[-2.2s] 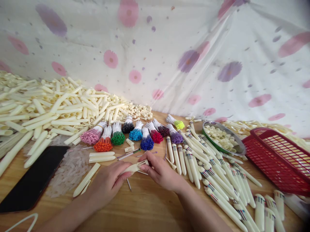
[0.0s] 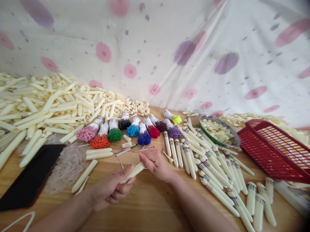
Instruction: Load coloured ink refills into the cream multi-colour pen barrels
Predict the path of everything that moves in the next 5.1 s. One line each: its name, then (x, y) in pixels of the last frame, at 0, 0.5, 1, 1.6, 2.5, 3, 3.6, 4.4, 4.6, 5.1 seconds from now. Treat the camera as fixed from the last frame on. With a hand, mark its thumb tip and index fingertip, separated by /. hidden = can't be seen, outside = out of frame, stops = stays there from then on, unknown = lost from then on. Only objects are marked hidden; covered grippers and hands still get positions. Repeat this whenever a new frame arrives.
cream multi-colour pen barrel: (134, 172) (137, 172) (136, 163) (133, 161) (134, 178) (133, 181) (146, 164) stops
cream pen plunger: (82, 186) (82, 186) (82, 186) (82, 186) (82, 186) (82, 186) (85, 185) (114, 170) (66, 149) (64, 150)
left hand: (133, 166)/(127, 184) (137, 168)/(130, 183) (134, 161)/(135, 165) (128, 157)/(126, 168) (131, 176)/(129, 176) (125, 179)/(125, 174) (87, 186)/(90, 190) (117, 164)/(116, 171) (63, 141)/(73, 151) (57, 145)/(66, 153)
right hand: (139, 155)/(149, 165) (138, 156)/(150, 165) (139, 151)/(147, 160) (139, 149)/(142, 161) (138, 161)/(145, 171) (143, 163)/(147, 175) (150, 165)/(156, 168) (140, 147)/(140, 148) (91, 161)/(91, 156) (77, 165)/(78, 161)

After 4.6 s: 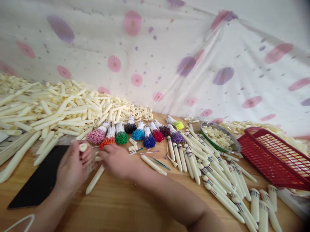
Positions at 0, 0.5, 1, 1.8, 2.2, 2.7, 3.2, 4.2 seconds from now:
cream pen plunger: (83, 148) (79, 150) (97, 149) (123, 167) stops
left hand: (81, 140)/(89, 150) (73, 144)/(79, 153) (95, 145)/(96, 151) (120, 164)/(124, 164) (122, 162)/(123, 164) (120, 165)/(122, 163) (122, 166)/(124, 163) (122, 166)/(123, 163)
right hand: (101, 161)/(101, 157) (87, 166)/(87, 162) (104, 164)/(102, 163) (130, 164)/(129, 166) (127, 166)/(128, 170) (126, 167)/(128, 172) stops

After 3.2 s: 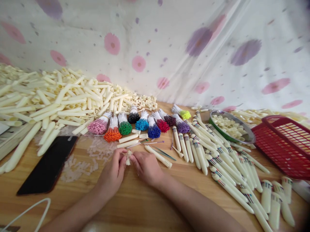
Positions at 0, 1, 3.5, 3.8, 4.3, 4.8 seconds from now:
cream pen plunger: (128, 160) (127, 161) hidden hidden hidden (133, 169)
cream pen plunger: hidden hidden hidden hidden (105, 138) (114, 145)
left hand: (125, 157)/(127, 154) (125, 157)/(126, 153) (99, 110)/(98, 106) (97, 109)/(95, 110) (101, 135)/(100, 136) (109, 144)/(106, 142)
right hand: (130, 156)/(134, 164) (130, 157)/(132, 164) (125, 152)/(127, 150) (109, 154)/(111, 150) (106, 153)/(108, 152) (121, 143)/(123, 144)

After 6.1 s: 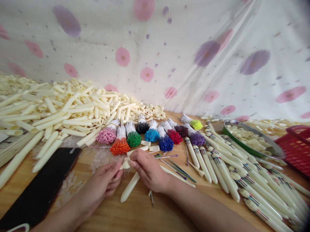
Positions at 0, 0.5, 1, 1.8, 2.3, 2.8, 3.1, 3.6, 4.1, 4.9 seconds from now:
cream pen plunger: (125, 165) (126, 165) (126, 165) (126, 164) (128, 165) (127, 164) (141, 172) (137, 204) stops
left hand: (126, 162)/(115, 180) (128, 163)/(121, 177) (128, 161)/(119, 177) (126, 161)/(117, 177) (128, 161)/(118, 178) (129, 163)/(120, 177) (115, 158)/(115, 166) (75, 141)/(77, 136) (89, 132)/(93, 127) (105, 122)/(104, 117)
right hand: (133, 162)/(133, 167) (131, 161)/(139, 170) (132, 158)/(137, 167) (130, 160)/(134, 167) (131, 157)/(135, 167) (129, 159)/(133, 168) (141, 163)/(148, 173) (143, 160)/(148, 160) (104, 180)/(106, 172) (118, 169)/(116, 167)

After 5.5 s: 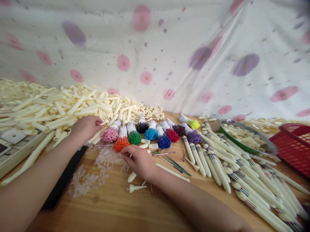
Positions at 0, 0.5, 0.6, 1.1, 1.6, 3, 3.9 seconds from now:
cream pen plunger: (104, 122) (137, 165) (139, 167) stops
left hand: (103, 124)/(101, 124) (129, 168)/(135, 166) (130, 169)/(137, 168) (132, 171)/(137, 171) (137, 176)/(139, 175) (142, 174)/(139, 186) (141, 172)/(139, 185)
right hand: (122, 156)/(120, 155) (144, 160)/(145, 162) (145, 162)/(146, 167) (144, 163)/(146, 169) (142, 164)/(145, 171) (144, 166)/(147, 173) (143, 166)/(145, 172)

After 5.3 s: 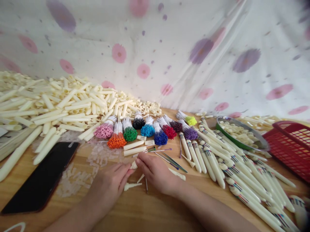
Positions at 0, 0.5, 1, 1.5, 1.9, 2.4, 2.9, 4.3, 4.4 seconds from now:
cream pen plunger: (134, 166) (150, 157) (154, 159) (154, 159) hidden hidden hidden hidden hidden
cream pen plunger: hidden hidden hidden (107, 143) (119, 154) (132, 163) (131, 166) stops
left hand: (132, 170)/(135, 168) (86, 123)/(85, 120) (92, 121)/(90, 126) (108, 137)/(106, 141) (112, 159)/(114, 150) (127, 166)/(124, 161) (132, 166)/(127, 174) (131, 162)/(127, 171) (131, 163)/(128, 172)
right hand: (136, 161)/(142, 169) (151, 146)/(157, 150) (124, 166)/(127, 164) (121, 163)/(119, 161) (130, 159)/(128, 157) (139, 156)/(140, 160) (136, 159)/(138, 166) (136, 162)/(137, 164) (137, 160)/(140, 167)

